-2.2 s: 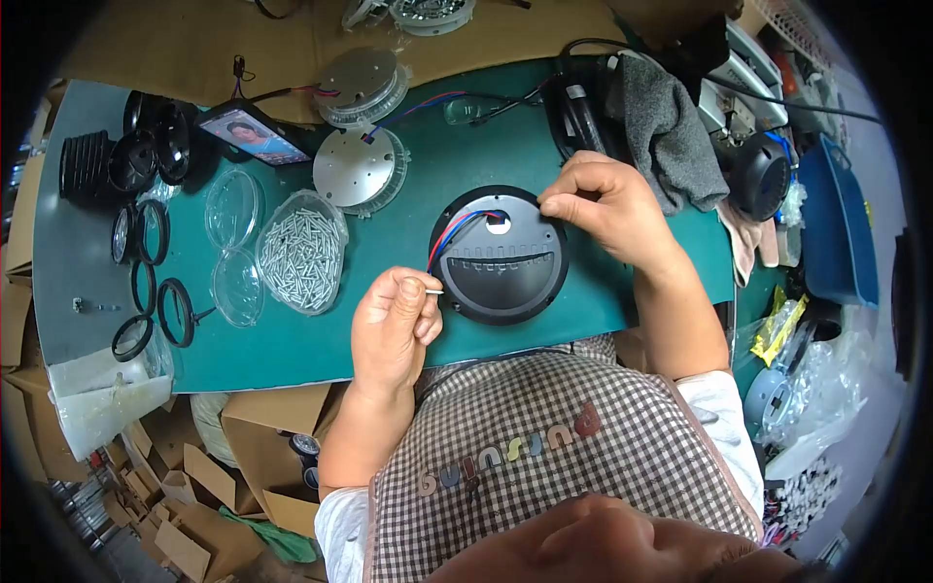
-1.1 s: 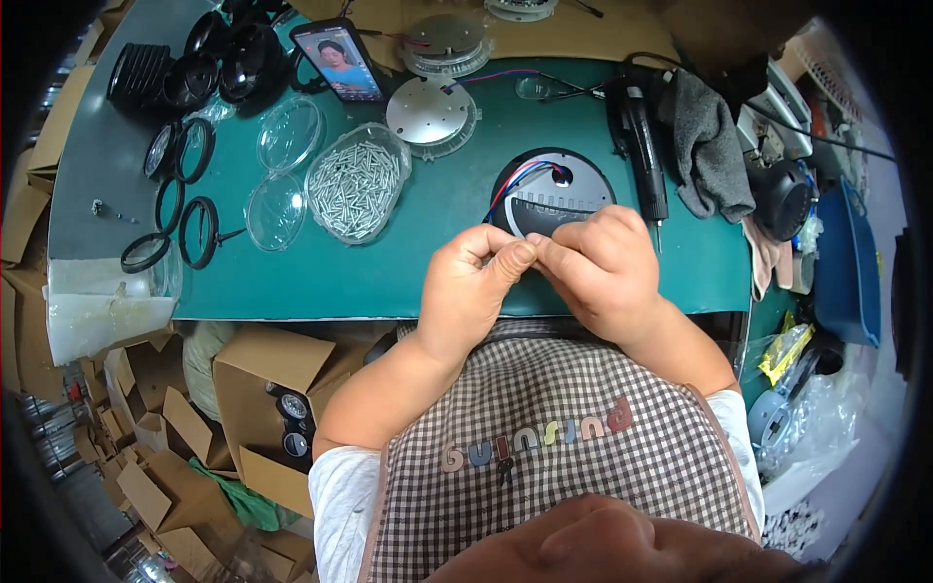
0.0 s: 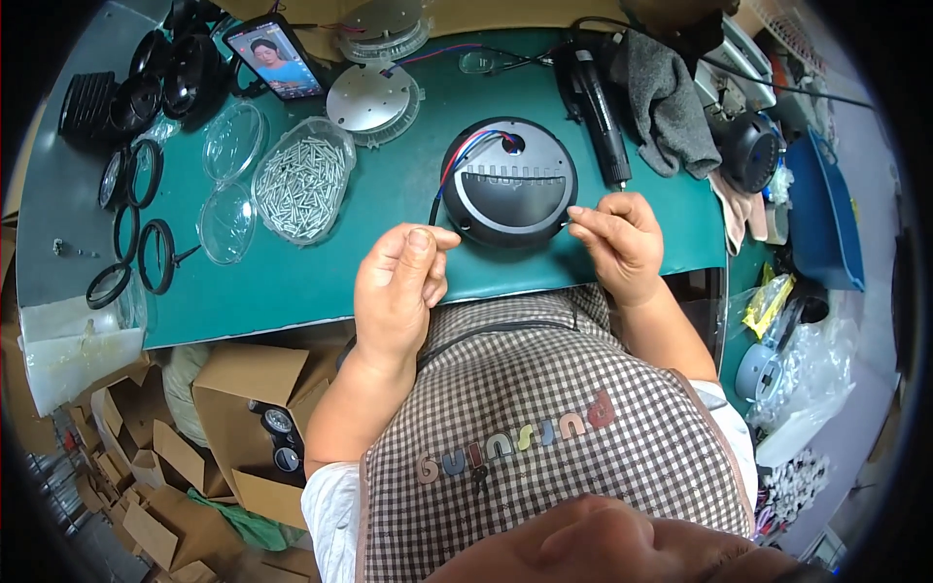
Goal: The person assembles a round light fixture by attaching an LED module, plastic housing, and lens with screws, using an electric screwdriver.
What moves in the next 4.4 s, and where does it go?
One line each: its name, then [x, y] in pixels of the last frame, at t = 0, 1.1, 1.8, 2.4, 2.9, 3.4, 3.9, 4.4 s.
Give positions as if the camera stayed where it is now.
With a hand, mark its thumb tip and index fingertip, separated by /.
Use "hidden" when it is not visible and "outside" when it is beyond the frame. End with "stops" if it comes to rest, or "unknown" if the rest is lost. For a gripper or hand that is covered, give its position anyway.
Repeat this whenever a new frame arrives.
small handful of silver screws: hidden [474, 270] [457, 257] [445, 247] [437, 242] [434, 240] [432, 243] [429, 247]
silver screw: hidden hidden [470, 211] [464, 131] [461, 133] hidden hidden hidden
left hand: [415, 229]/[449, 242] [404, 227]/[480, 201] [440, 233]/[479, 231] [477, 244]/[480, 211] [468, 235]/[474, 209] [463, 232]/[471, 208] [413, 211]/[447, 190] [329, 242]/[433, 174]
right hand: [568, 232]/[572, 211] [491, 275]/[480, 242] [504, 207]/[493, 195] [495, 125]/[491, 117] [489, 136]/[486, 127] [489, 160]/[477, 133] [493, 151]/[479, 94] [451, 261]/[447, 227]

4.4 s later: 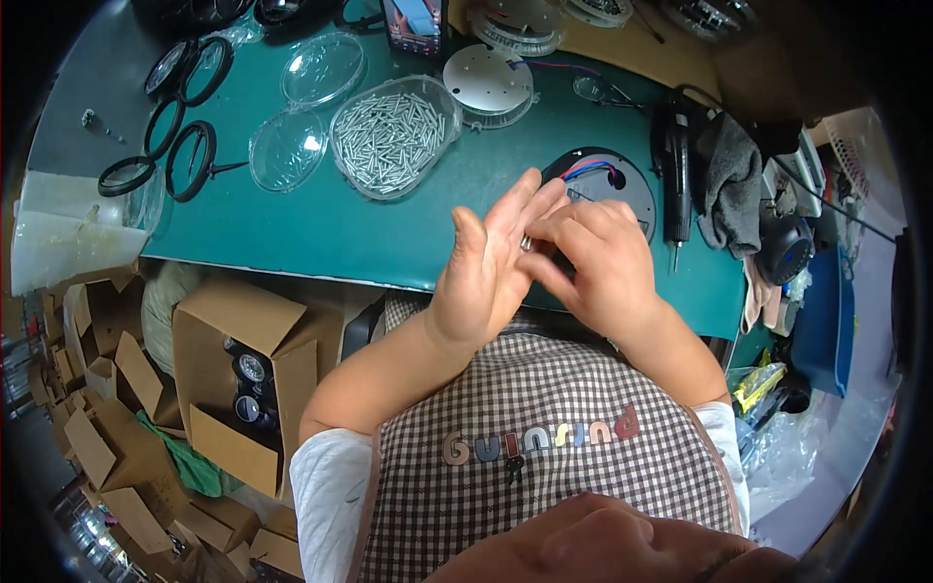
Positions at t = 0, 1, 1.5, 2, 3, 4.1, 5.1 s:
black electric screwdriver: [676, 175] [676, 175] [676, 175] [676, 175] [676, 175] [783, 145] [689, 99]
small handful of silver screws: [525, 243] [484, 242] [482, 237] [482, 239] hidden hidden hidden
left hand: [440, 204]/[536, 177] [418, 199]/[498, 187] [420, 195]/[497, 184] [423, 195]/[497, 185] [316, 116]/[373, 92] [621, 292]/[650, 222] [628, 291]/[643, 243]
right hand: [529, 263]/[542, 231] [570, 244]/[571, 228] [561, 254]/[558, 230] [567, 244]/[569, 230] [623, 248]/[633, 231] [813, 167]/[797, 98] [765, 271]/[715, 86]

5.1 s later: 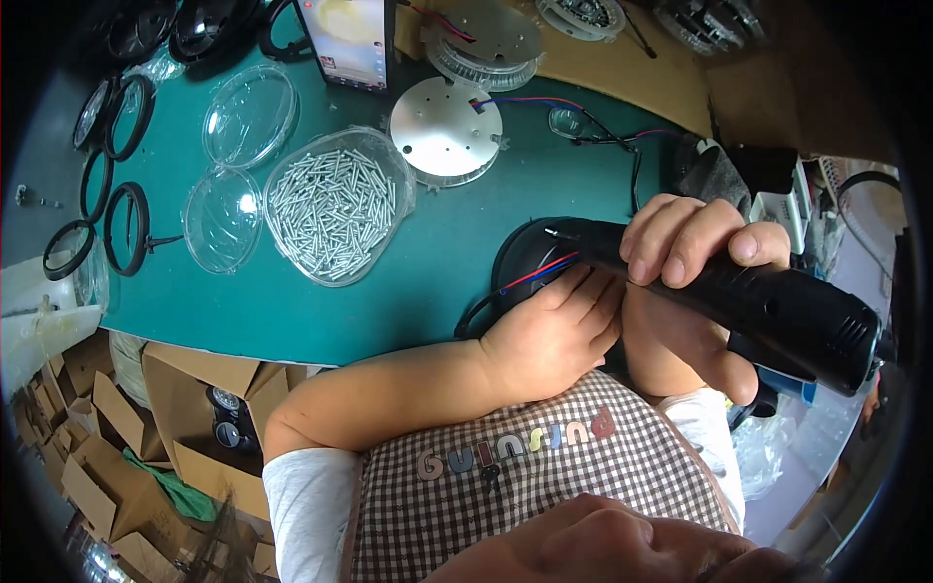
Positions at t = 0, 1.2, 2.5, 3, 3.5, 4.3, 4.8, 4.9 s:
black electric screwdriver: [722, 289] [727, 249] [690, 241] [718, 203] [809, 305] [812, 323] [762, 315] [758, 316]
left hand: [598, 359]/[617, 311] [596, 361]/[620, 302] [601, 362]/[619, 306] [597, 361]/[616, 304] [578, 350]/[612, 299] [576, 349]/[610, 295] [590, 345]/[624, 293] [590, 343]/[622, 291]
right hand: [732, 442]/[755, 248] [763, 377]/[752, 182] [647, 336]/[594, 199] [689, 292]/[627, 153] [797, 398]/[799, 264] [724, 352]/[718, 258] [723, 344]/[713, 241] [725, 342]/[715, 240]

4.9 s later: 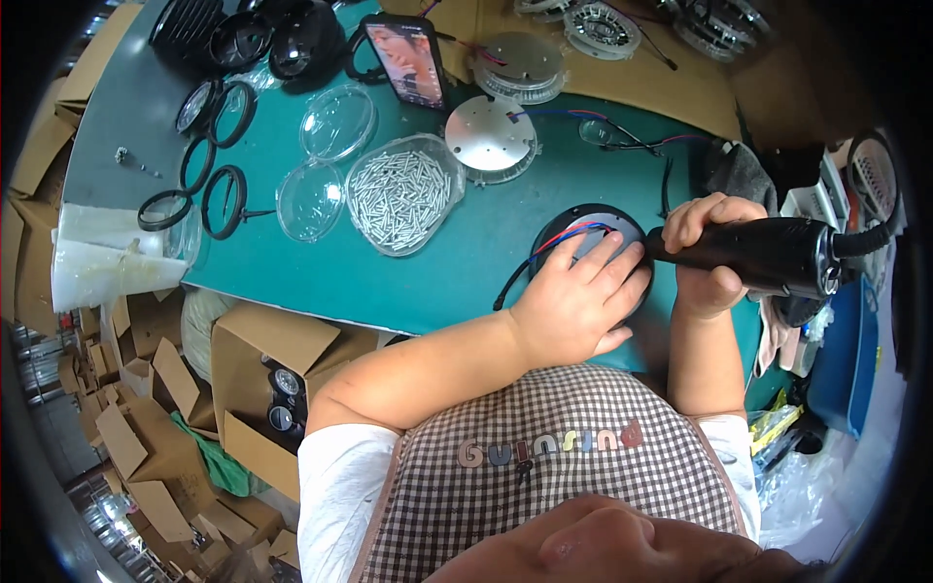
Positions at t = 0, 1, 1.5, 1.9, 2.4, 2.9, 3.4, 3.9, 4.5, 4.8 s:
black electric screwdriver: [744, 252] [756, 354] [740, 374] [729, 373] [721, 383] [722, 376] [644, 370] [612, 365] [612, 336] [626, 343]
left hand: [620, 333]/[644, 276] [608, 324]/[637, 271] [609, 324]/[633, 267] [611, 328]/[636, 269] [610, 326]/[639, 267] [546, 310]/[609, 265] [550, 302]/[612, 260] [557, 306]/[611, 257] stops
right hand: [725, 295]/[712, 207] [754, 433]/[740, 308] [694, 453]/[697, 324] [683, 451]/[688, 335] [688, 454]/[702, 342] [717, 463]/[727, 339] [660, 485]/[648, 323] [583, 456]/[569, 316] [569, 415]/[569, 296] [585, 419]/[582, 290]

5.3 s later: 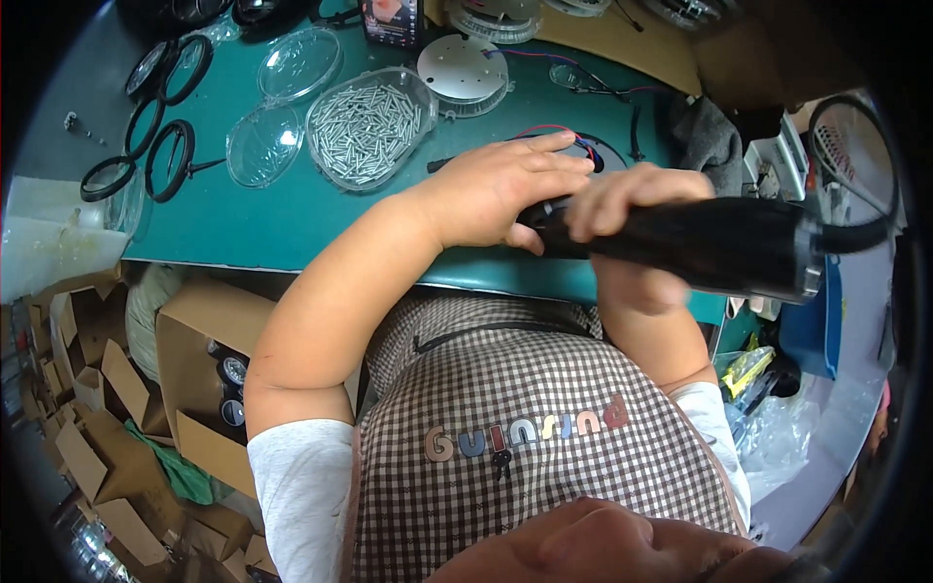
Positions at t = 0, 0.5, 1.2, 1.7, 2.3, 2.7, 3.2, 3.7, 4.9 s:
round black lamp housing with wires: [580, 182] [580, 182] [572, 199] [558, 238] [249, 283] [227, 389] hidden hidden hidden
black electric screwdriver: [682, 240] [687, 165] [660, 158] stops
left hand: [533, 241]/[588, 184] [525, 232]/[541, 166] [557, 198]/[509, 148] [549, 285]/[498, 157] [280, 315]/[208, 307] [217, 399]/[221, 406] [328, 237]/[322, 225] [437, 234]/[432, 217] [471, 225]/[421, 157]
right hand: [637, 349]/[620, 203] [672, 152]/[682, 144] [583, 228]/[618, 175] [556, 305]/[661, 238] [523, 282]/[529, 197] [604, 206]/[608, 167] [613, 198]/[617, 168] [582, 9]/outside [619, 181]/[620, 162]

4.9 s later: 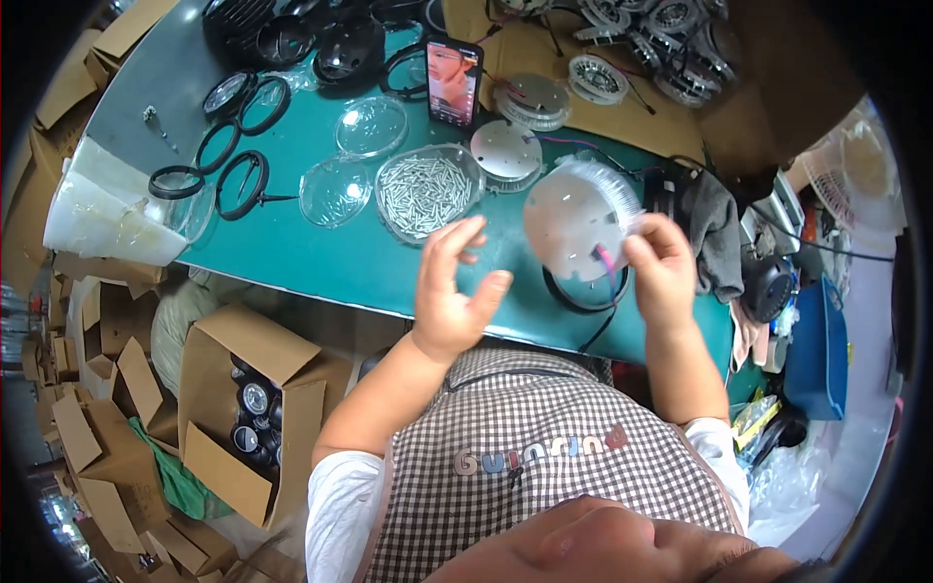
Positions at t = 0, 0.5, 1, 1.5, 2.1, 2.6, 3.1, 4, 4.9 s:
grey cloth: [711, 230] [711, 230] [708, 227] [628, 250] [648, 255] [645, 278] [722, 235] hidden hidden
round LED module with metal back: [582, 219] [527, 264] [572, 248] [605, 251] [619, 287] [612, 282] [529, 253] [463, 261] [318, 251]
left hand: [507, 277]/[472, 219] [520, 293]/[494, 210] [577, 273]/[539, 187] [604, 299]/[583, 192] [623, 366]/[621, 233] [591, 291]/[612, 212] [481, 262]/[516, 191] [426, 271]/[463, 211] [280, 290]/[334, 214]
right hand: [624, 244]/[626, 229] [658, 251]/[669, 229] [734, 249]/[738, 216] [612, 290]/[619, 259] [616, 292]/[620, 269] [619, 318]/[620, 305] [737, 249]/[740, 221] [332, 142]/[322, 129] [240, 105]/[242, 101]

